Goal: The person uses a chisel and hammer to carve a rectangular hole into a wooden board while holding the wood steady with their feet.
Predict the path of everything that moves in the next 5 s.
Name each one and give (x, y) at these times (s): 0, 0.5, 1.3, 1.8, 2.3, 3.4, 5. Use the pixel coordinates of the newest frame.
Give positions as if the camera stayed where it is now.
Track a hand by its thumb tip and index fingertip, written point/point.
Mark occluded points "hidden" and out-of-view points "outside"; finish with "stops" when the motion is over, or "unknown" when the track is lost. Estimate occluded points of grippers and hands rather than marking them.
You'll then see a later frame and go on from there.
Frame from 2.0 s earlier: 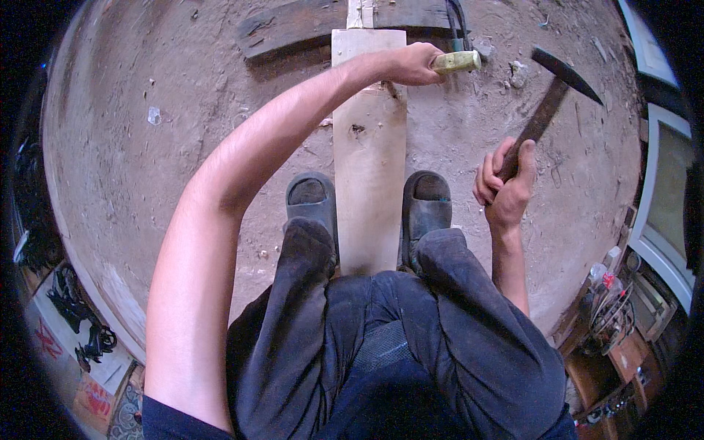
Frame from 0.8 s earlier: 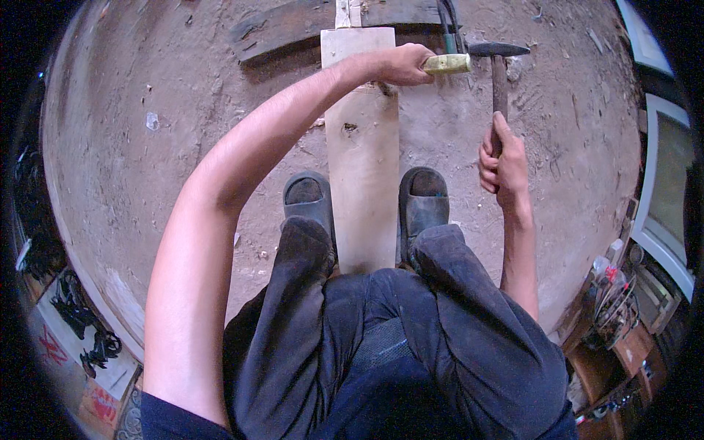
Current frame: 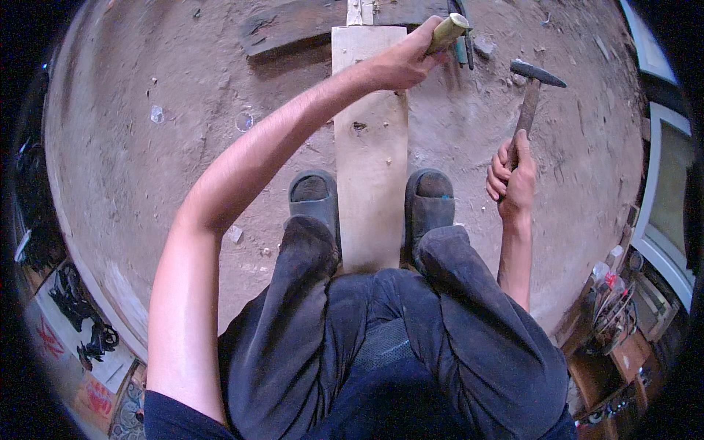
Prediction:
chisel with pale yellow handle: (440, 38) (458, 86) (439, 71) (447, 74) (442, 71) (446, 79) (441, 89)
hammer with wooden handle: (528, 108) (534, 106) (544, 103) (541, 128) (517, 129) (517, 135) (492, 133)
left hand: (449, 56)/(452, 35) (447, 92)/(465, 72) (438, 81)/(443, 59) (442, 84)/(449, 62) (438, 83)/(443, 61) (442, 88)/(447, 68) (442, 99)/(446, 81)

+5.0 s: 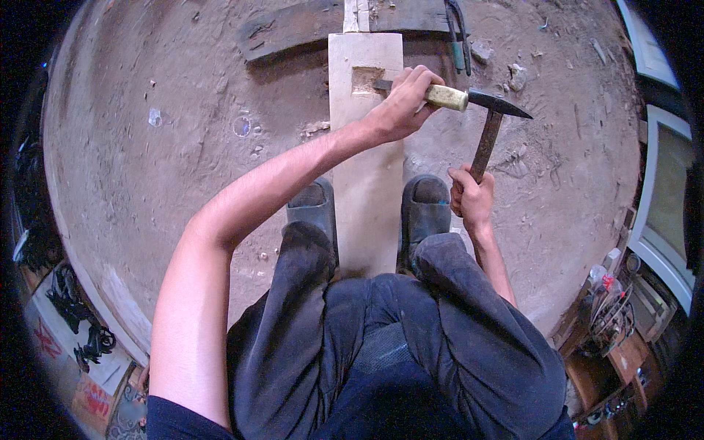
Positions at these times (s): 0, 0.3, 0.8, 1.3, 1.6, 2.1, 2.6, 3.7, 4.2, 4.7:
chisel with pale yellow handle: (437, 95) (435, 118) (394, 152) (387, 145) (383, 144) (390, 140) (387, 135) (389, 135) (388, 134) (376, 134)
hammer with wooden handle: (487, 137) (487, 140) (471, 197) (427, 211) (438, 225) (425, 186) (440, 223) (426, 196) (440, 222) (434, 228)
left hand: (438, 104)/(441, 86) (429, 128)/(438, 111) (400, 156)/(397, 145) (397, 151)/(388, 142) (394, 149)/(384, 140) (404, 142)/(392, 135) (403, 141)/(387, 132) (401, 139)/(389, 129) (401, 139)/(390, 131) (391, 140)/(379, 133)
right hand: (456, 168)/(465, 188) (453, 173)/(459, 192) (446, 185)/(456, 199) (438, 191)/(449, 200) (438, 190)/(450, 198) (442, 189)/(453, 193) (445, 195)/(452, 196) (449, 192)/(458, 194) (445, 194)/(458, 202) (439, 193)/(451, 201)

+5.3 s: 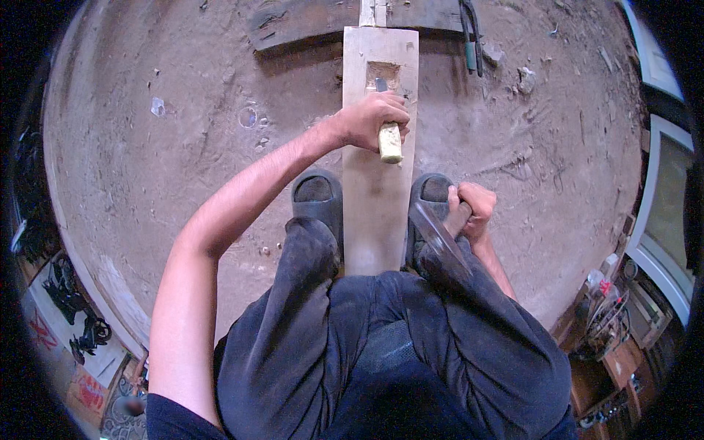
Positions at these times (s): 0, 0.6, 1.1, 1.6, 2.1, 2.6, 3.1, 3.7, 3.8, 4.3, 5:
hammer with wooden handle: (450, 224) (431, 227) (421, 190) (438, 203) (428, 197) (434, 192) (432, 217) (425, 208) (426, 182) (422, 206) (425, 192)
left hand: (402, 138)/(391, 129) (398, 142)/(393, 132) (392, 139)/(392, 128) (389, 143)/(393, 131) (401, 141)/(391, 131) (398, 142)/(393, 130) (400, 139)/(392, 128) (396, 143)/(394, 131) (392, 147)/(394, 137) (384, 148)/(390, 136) (393, 144)/(393, 134)

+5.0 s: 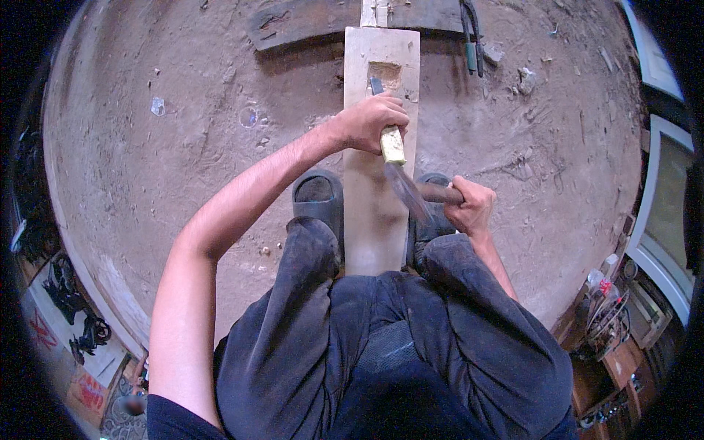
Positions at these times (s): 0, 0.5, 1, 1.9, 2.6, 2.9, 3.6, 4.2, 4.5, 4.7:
hammer with wooden handle: (427, 192) (450, 221) (434, 221) (430, 224) (429, 185) (429, 184) (426, 195) (415, 204) (415, 223) (428, 185)
left hand: (395, 144)/(395, 134) (394, 146)/(395, 133) (394, 146)/(395, 135) (394, 143)/(394, 132) (391, 143)/(397, 129) (387, 144)/(395, 132) (391, 144)/(396, 131) (397, 147)/(397, 133) (380, 141)/(395, 132) (384, 141)/(398, 133)
right hand: (451, 188)/(461, 197) (451, 190)/(461, 196) (452, 194)/(461, 198) (446, 192)/(458, 196) (450, 185)/(461, 190) (453, 186)/(463, 192) (455, 182)/(463, 191) (447, 193)/(455, 191) (443, 218)/(466, 201) (455, 194)/(478, 176)

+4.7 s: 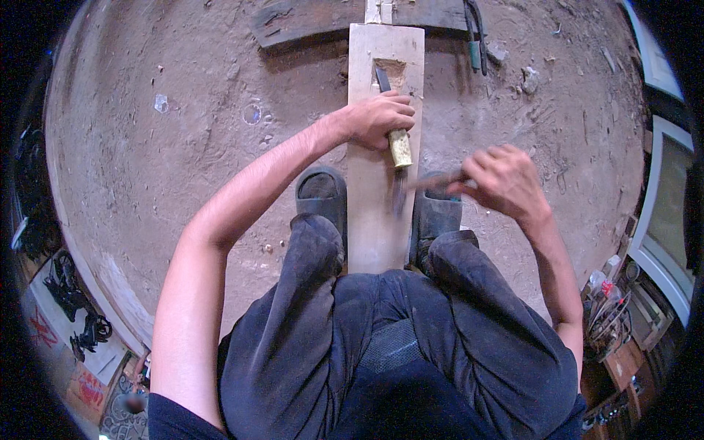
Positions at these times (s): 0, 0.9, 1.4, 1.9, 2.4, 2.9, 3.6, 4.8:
chisel with pale yellow handle: (398, 139) (397, 139) (379, 133) (401, 110) (386, 49) (412, 53) (420, 73) (433, 125)
hammer with wooden handle: (429, 181) (432, 195) (430, 193) (425, 202) (472, 148) (524, 96) (497, 106) (481, 154)
left hand: (385, 138)/(399, 130) (387, 139)/(400, 130) (380, 135)/(388, 125) (423, 109)/(401, 108) (419, 57)/(406, 70) (434, 68)/(420, 73) (441, 88)/(421, 87) (426, 130)/(433, 118)
right hand: (457, 191)/(479, 173) (470, 202)/(478, 182) (465, 205)/(477, 189) (461, 209)/(475, 192) (491, 177)/(503, 175) (505, 148)/(500, 145) (483, 154)/(487, 165) (468, 162)/(471, 180)

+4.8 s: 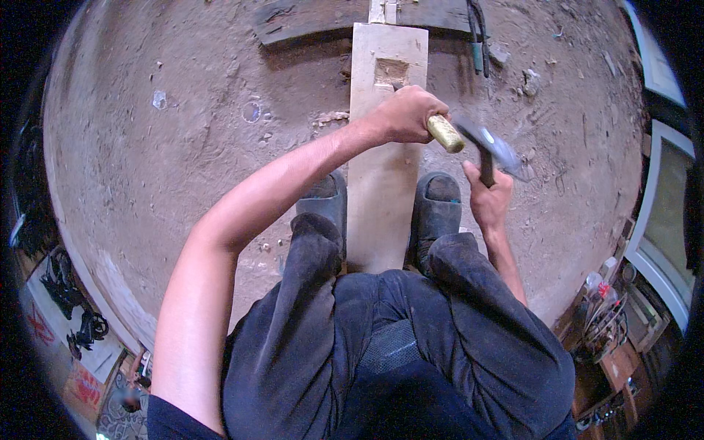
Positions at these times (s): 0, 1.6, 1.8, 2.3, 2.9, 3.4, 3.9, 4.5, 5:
chisel with pale yellow handle: (439, 126) (458, 94) (457, 76) (460, 81) (459, 75) (462, 87) (465, 80) (461, 76) (459, 78)
hammer with wooden handle: (486, 157) (520, 173) (536, 158) (511, 153) (514, 130) (533, 148) (539, 151) (524, 132) (522, 134)
left hand: (432, 131)/(439, 120) (458, 105)/(455, 86) (456, 87)/(450, 71) (461, 93)/(456, 76) (457, 86)/(454, 69) (455, 95)/(457, 79) (453, 90)/(457, 74) (451, 84)/(453, 72) (447, 85)/(453, 71)
right hand: (473, 165)/(476, 183) (490, 165)/(493, 190) (501, 150)/(504, 176) (490, 149)/(485, 169) (524, 141)/(507, 152) (528, 146)/(510, 155) (545, 150)/(523, 155) (523, 139)/(507, 151) (524, 141)/(508, 155)

